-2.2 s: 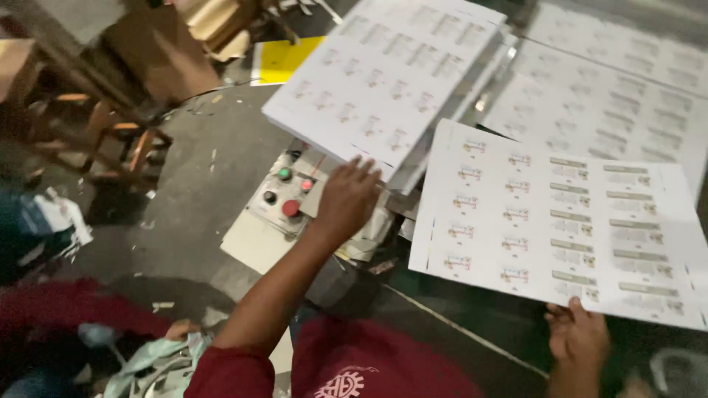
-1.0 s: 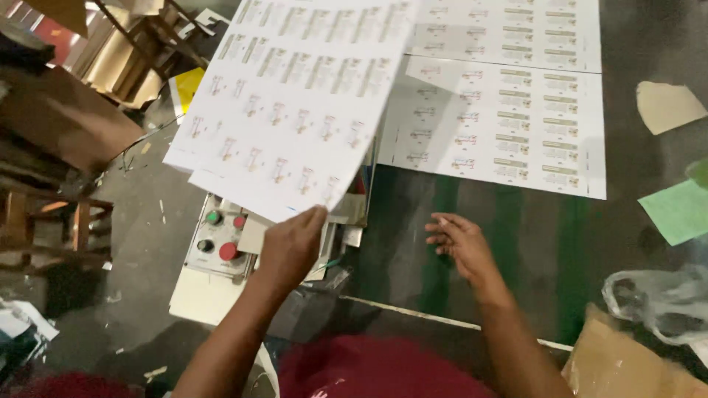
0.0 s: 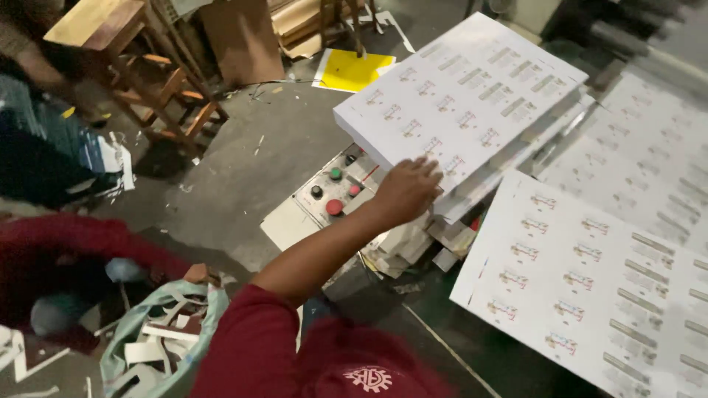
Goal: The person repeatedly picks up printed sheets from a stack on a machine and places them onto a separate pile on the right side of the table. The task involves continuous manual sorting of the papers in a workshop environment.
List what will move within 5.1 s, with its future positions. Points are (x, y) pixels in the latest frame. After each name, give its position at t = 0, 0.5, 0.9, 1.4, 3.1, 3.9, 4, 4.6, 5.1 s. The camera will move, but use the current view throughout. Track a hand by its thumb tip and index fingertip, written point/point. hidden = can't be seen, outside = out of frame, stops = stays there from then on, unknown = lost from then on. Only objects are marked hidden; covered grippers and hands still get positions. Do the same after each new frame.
white printed sheet: (586, 282) (623, 313) outside outside outside outside outside hidden hidden
white printed sheet: (459, 105) (534, 109) (556, 95) (466, 103) (622, 305) outside stops
white printed sheet: hidden hidden hidden hidden (504, 113) (492, 113) (484, 112) (591, 206) (593, 273)
left hand: (438, 196)/(435, 176) (445, 194)/(434, 190) (450, 184)/(447, 186) (454, 188)/(453, 188) (467, 210)/(455, 179) (454, 192)/(440, 192) (456, 193)/(439, 193) (440, 265)/(450, 251) (453, 267)/(455, 234)
right hand: (612, 380)/(615, 364) (616, 396)/(608, 387) (634, 350)/(619, 339) (541, 307)/(537, 283) outside/(659, 393) (618, 305)/(606, 299) (608, 312)/(597, 305) (618, 270)/(600, 258) (609, 349)/(626, 335)

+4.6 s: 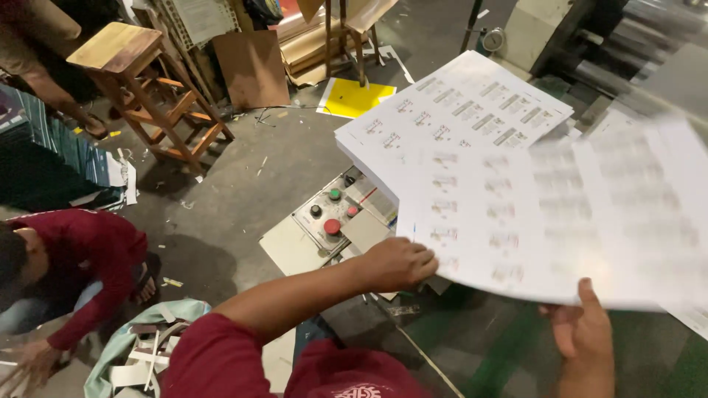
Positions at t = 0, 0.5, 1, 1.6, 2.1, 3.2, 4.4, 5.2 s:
white printed sheet: (553, 216) (562, 280) (633, 306) (649, 245) (649, 245) (649, 245) (649, 245) hidden
white printed sheet: (454, 111) (454, 111) (478, 150) (494, 135) (476, 152) (621, 302) (665, 201) (665, 201)
white printed sheet: hidden hidden hidden hidden hidden (477, 141) (638, 282) (662, 289)
left hand: (421, 277)/(430, 263) (434, 279)/(434, 247) (423, 224)/(420, 215) (432, 221)/(426, 221) (441, 236)/(449, 225) (429, 229)/(427, 231) (429, 264)/(436, 243) (418, 207)/(416, 210)
right hand: (584, 278)/(568, 267) (583, 356)/(598, 342) (605, 377)/(610, 374) (584, 335)/(575, 329) (522, 280)/(512, 270) (581, 365)/(578, 357) (592, 379)/(590, 370) (590, 372)/(578, 365)

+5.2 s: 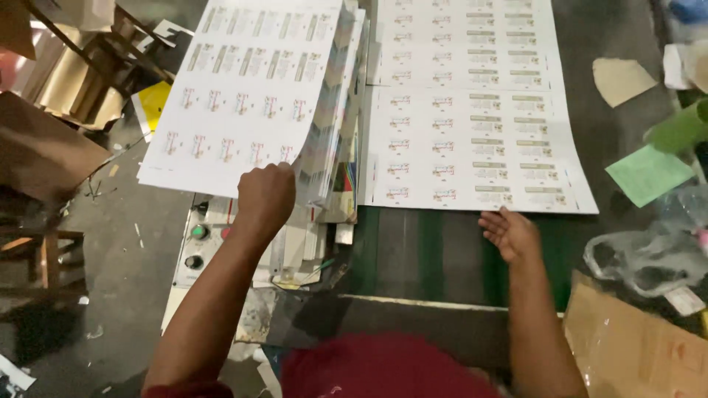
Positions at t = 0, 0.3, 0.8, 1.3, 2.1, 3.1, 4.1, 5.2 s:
white printed sheet: (470, 149) (450, 172) (450, 172) (450, 172) (450, 172) hidden hidden hidden
white printed sheet: (243, 94) (258, 102) (324, 107) (439, 156) (501, 156) (485, 52) stops
white printed sheet: hidden hidden (34, 196) (34, 196) (256, 99) (270, 135) (494, 180) (482, 61)
white printed sheet: hidden hidden hidden hidden hidden (176, 104) (241, 99) (350, 136)
left hand: (283, 181)/(284, 184) (297, 183)/(299, 183) (343, 254)/(342, 240) (339, 264)/(331, 243) (304, 183)/(302, 186) (330, 260)/(327, 242) (292, 186)/(280, 169) (294, 274)/(300, 260)
right hand: (503, 209)/(495, 209) (495, 243)/(489, 242) (433, 182)/(416, 177) (491, 212)/(488, 194) (510, 217)/(504, 213) (423, 181)/(411, 173) (538, 245)/(538, 234) (435, 199)/(422, 184)

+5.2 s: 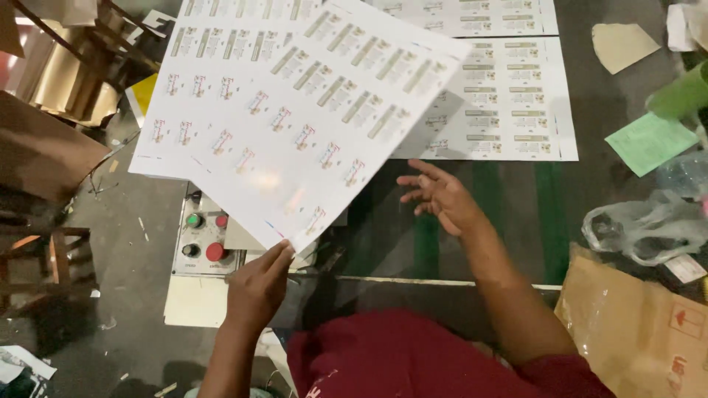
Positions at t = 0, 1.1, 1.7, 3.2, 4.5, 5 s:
white printed sheet: (326, 122) (460, 163) (381, 174) (381, 174) hidden hidden
white printed sheet: (210, 83) (223, 76) (229, 104) (498, 191) (466, 59) (466, 59)
white printed sheet: hidden hidden hidden (252, 104) (344, 127) hidden
left hand: (284, 263)/(289, 249) (291, 152)/(260, 145) (291, 183)/(291, 185) (318, 190)/(276, 174) (319, 273)/(322, 252) (318, 282)/(309, 244)
right hand: (423, 180)/(410, 166) (524, 226)/(520, 220) (522, 213)/(518, 216) (539, 246)/(539, 232) (413, 186)/(403, 177) unknown

